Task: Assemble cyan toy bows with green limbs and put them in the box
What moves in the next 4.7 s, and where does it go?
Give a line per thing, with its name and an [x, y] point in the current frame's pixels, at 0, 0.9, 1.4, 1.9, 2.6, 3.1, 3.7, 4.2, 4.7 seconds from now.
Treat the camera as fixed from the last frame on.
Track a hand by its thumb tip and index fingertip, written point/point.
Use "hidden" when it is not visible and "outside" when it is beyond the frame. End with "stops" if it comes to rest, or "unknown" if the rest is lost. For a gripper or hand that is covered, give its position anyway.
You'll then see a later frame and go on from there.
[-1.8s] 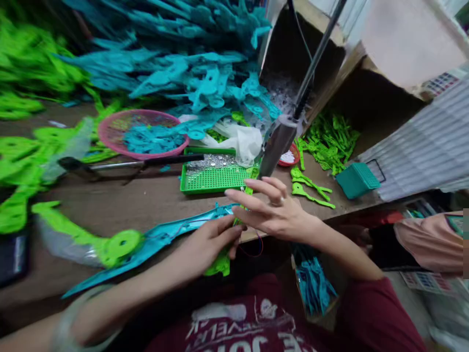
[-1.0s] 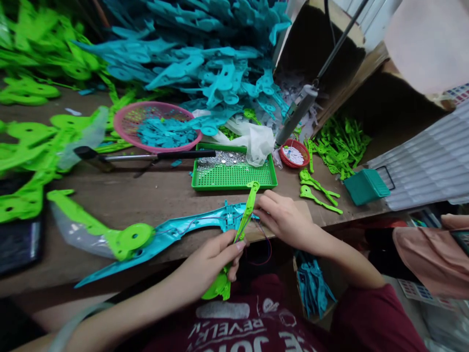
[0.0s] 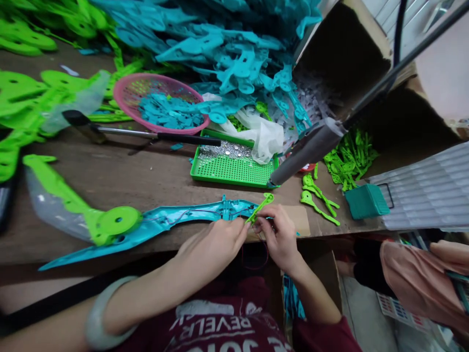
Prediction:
green limb half with ribbed inner side: [254, 214] [259, 215] [272, 217] [350, 245] [294, 211] [283, 207] [283, 214] stops
green limb cover with smooth round end: [317, 208] [317, 208] [317, 208] [317, 208] [317, 208] [317, 208] [317, 208] [322, 189] [321, 190]
left hand: [241, 227]/[236, 238] [248, 231]/[246, 232] [258, 233]/[252, 241] [315, 239]/[299, 196] [264, 225]/[261, 227] [257, 219]/[254, 222] [259, 229]/[257, 235] [260, 225]/[254, 232] [261, 222]/[256, 228]
right hand: [262, 218]/[255, 220] [265, 222]/[258, 221] [271, 220]/[280, 212] [330, 224]/[333, 220] [305, 195]/[307, 197] [298, 191]/[302, 194] [297, 201]/[302, 196] [312, 192]/[311, 192] [276, 219]/[275, 227]

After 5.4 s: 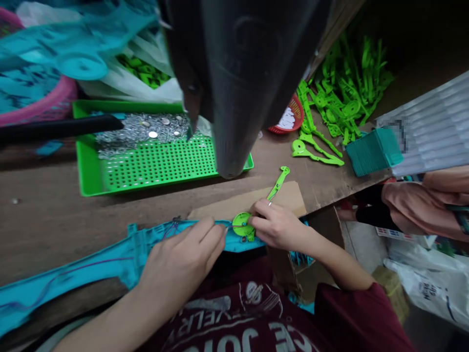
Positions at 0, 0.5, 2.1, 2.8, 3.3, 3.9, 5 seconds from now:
translucent curved plastic insert: hidden hidden hidden [341, 175] [289, 213] [340, 187] [267, 201]
left hand: [223, 233]/[217, 245] [216, 221]/[217, 231] [212, 250]/[225, 252] [236, 253]/[240, 235] [217, 261]/[237, 240] [215, 257]/[237, 240] [221, 252]/[236, 242]
right hand: [252, 226]/[253, 229] [238, 231]/[240, 236] [319, 58]/[319, 64] [314, 173]/[303, 177] [276, 216]/[262, 198] [338, 178]/[327, 173] [266, 203]/[272, 198]

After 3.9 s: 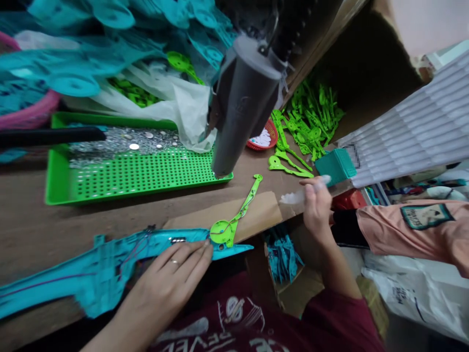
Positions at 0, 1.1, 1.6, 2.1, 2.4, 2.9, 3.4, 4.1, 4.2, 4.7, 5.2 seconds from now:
translucent curved plastic insert: [302, 192] [241, 207] [254, 193] stops
green limb cover with smooth round end: [288, 169] [288, 169] [287, 166] [288, 187] [267, 201] [236, 214] [238, 212] [238, 211] stops
right hand: [303, 186]/[296, 184] [244, 213]/[250, 209] [280, 173]/[278, 168] [275, 200]/[279, 188] [249, 223]/[257, 204] [216, 248]/[224, 223] [217, 250]/[225, 222] [214, 252]/[218, 225] [214, 251]/[220, 224] [227, 241]/[230, 214] [238, 242]/[231, 226]

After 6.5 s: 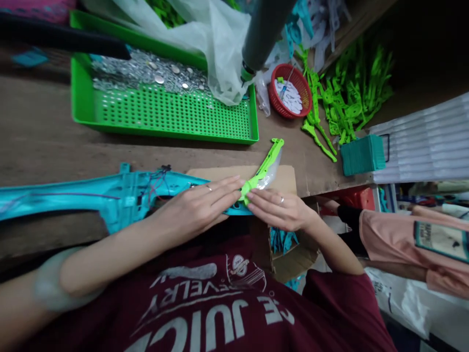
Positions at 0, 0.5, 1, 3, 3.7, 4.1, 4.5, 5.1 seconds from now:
green limb half with ribbed inner side: [261, 173] [258, 177] [256, 173] [283, 169] [268, 169] stops
translucent curved plastic insert: [269, 174] [269, 174] [264, 174] [288, 175] [272, 176] stops
green limb cover with smooth round end: [259, 174] [259, 173] [257, 171] [274, 168] [265, 169] [265, 168] [265, 167] [268, 165]
right hand: [263, 220]/[248, 209] [250, 203]/[238, 203] [259, 213]/[256, 189] [297, 140]/[281, 139] [291, 131]/[279, 135] [291, 131]/[281, 136] [279, 148]/[272, 156] [283, 144]/[276, 151]

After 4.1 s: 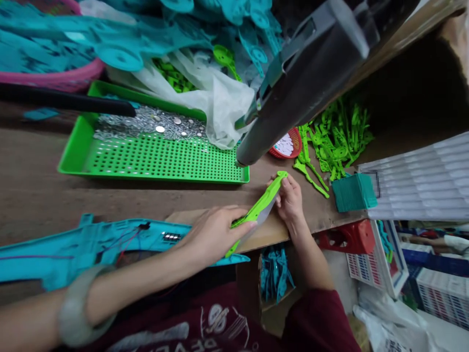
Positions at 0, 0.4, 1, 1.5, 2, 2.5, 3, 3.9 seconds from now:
green limb half with ribbed inner side: [257, 212] [257, 212] [261, 210] [262, 211] [256, 213] [255, 218] [228, 211] [228, 211]
translucent curved plastic insert: [262, 217] [263, 216] [265, 217] [265, 219] [261, 220] [261, 224] [234, 218] [234, 218]
green limb cover with smooth round end: [256, 210] [256, 210] [260, 208] [261, 209] [256, 211] [255, 217] [227, 211] [227, 211]
grey electric screwdriver: [308, 83] [308, 83] [308, 83] [308, 83] [308, 83] [308, 83] [301, 43] [259, 94]
left hand: [253, 220]/[254, 220] [255, 221]/[259, 217] [254, 219]/[261, 216] [255, 220]/[261, 219] [241, 228]/[241, 230] [241, 231]/[239, 232] [190, 211]/[205, 205] [226, 293]/[236, 257]
right hand: [282, 176]/[273, 178] [270, 192]/[264, 197] [275, 188]/[269, 192] [259, 204]/[258, 205] [248, 223]/[248, 224] [270, 202]/[273, 197] [205, 117]/[216, 83] [207, 92]/[221, 88]

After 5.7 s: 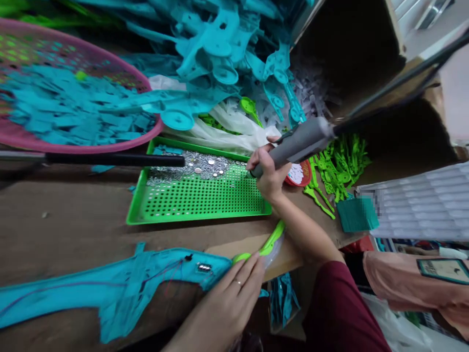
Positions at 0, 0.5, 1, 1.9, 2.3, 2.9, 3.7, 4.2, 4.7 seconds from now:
grey electric screwdriver: [295, 146] [343, 198] [334, 201] [285, 136] [332, 147] [340, 239] [287, 138] [368, 186] [335, 292]
right hand: [264, 145]/[267, 134] [308, 194]/[314, 187] [300, 207]/[302, 195] [246, 145]/[252, 141] [283, 153]/[285, 144] [287, 242]/[298, 223] [242, 152]/[253, 142] [294, 199]/[301, 180] [263, 300]/[274, 264]

